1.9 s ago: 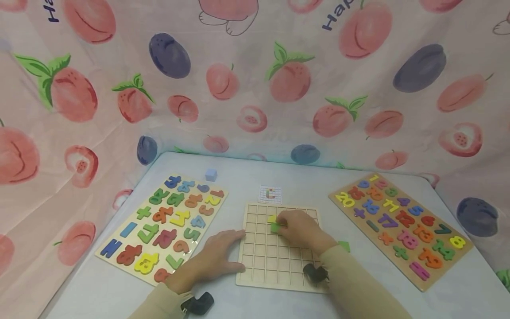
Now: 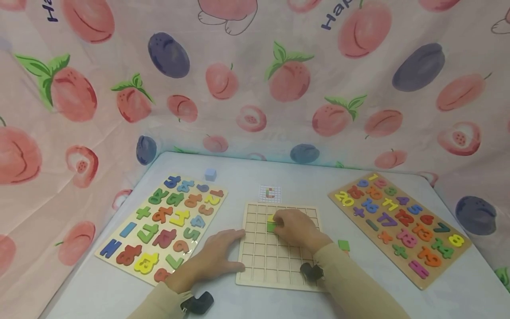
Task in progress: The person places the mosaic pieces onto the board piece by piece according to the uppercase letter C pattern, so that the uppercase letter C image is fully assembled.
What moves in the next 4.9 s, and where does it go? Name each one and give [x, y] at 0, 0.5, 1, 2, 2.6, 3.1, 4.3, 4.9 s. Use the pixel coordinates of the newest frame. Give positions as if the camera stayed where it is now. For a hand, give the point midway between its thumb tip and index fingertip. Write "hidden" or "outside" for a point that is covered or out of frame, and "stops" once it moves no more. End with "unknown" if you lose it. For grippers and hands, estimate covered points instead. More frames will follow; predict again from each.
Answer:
green square tile: [343, 245] hidden hidden [343, 245] [344, 244] [343, 244] [335, 237] [318, 236]
right hand: [275, 224] [293, 218] [320, 222] [345, 238] [346, 243] [346, 243] [338, 236] [320, 235]

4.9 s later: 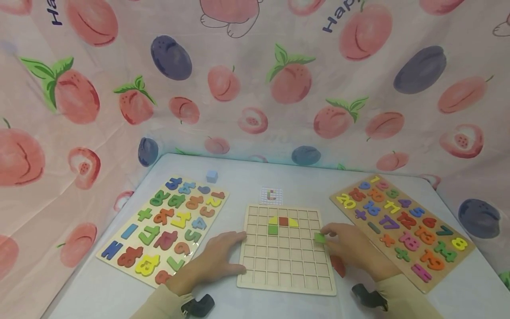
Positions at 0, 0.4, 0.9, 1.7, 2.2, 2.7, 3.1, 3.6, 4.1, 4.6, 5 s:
green square tile: [320, 238] [302, 237] [285, 236] [273, 239] stops
right hand: [322, 238] [305, 237] [290, 237] [276, 238] [276, 239] [276, 238] [276, 239] [282, 235] [306, 237] [332, 243] [342, 248]

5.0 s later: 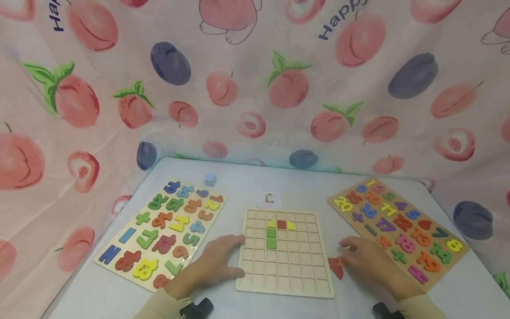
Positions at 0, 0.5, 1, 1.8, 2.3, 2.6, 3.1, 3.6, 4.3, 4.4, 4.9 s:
red quarter-circle tile: [333, 262] [333, 262] [333, 262] [331, 257] [330, 252] [329, 250] [329, 247] stops
right hand: [339, 251] [336, 255] [332, 255] [331, 252] [329, 250] [327, 249] [327, 246] [330, 245] stops

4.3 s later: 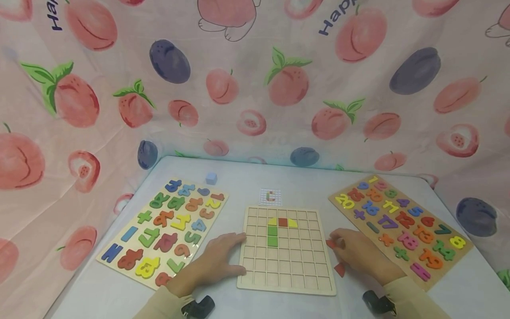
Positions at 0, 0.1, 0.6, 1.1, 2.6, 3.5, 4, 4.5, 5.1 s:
red quarter-circle tile: [331, 244] [331, 244] [331, 243] [326, 238] [299, 242] [287, 247] [281, 251] [277, 252] [274, 252]
right hand: [333, 242] [333, 243] [333, 241] [328, 238] [302, 244] [289, 249] [282, 251] [278, 252] [277, 252]

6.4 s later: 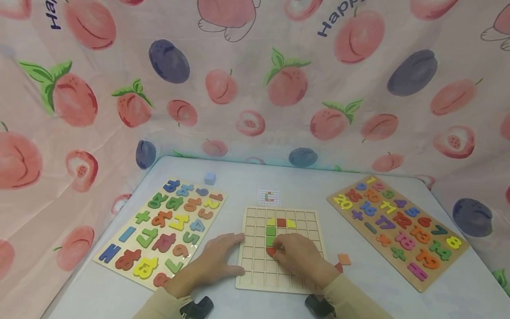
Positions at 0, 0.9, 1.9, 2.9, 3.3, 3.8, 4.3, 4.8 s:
orange square tile: [344, 260] hidden hidden [343, 258] [344, 258] [344, 256] [339, 253] [330, 251]
right hand: [274, 251] [293, 244] [331, 248] [342, 255] [343, 256] [343, 254] [339, 250] [329, 247]

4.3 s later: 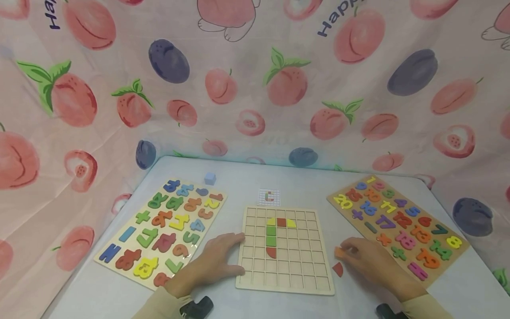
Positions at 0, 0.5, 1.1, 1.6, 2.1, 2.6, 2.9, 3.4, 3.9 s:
orange square tile: [339, 253] [330, 250] [314, 251] [301, 250] [292, 251] [288, 251] [286, 252] stops
right hand: [339, 249] [329, 247] [312, 250] [299, 249] [292, 249] [287, 249] stops

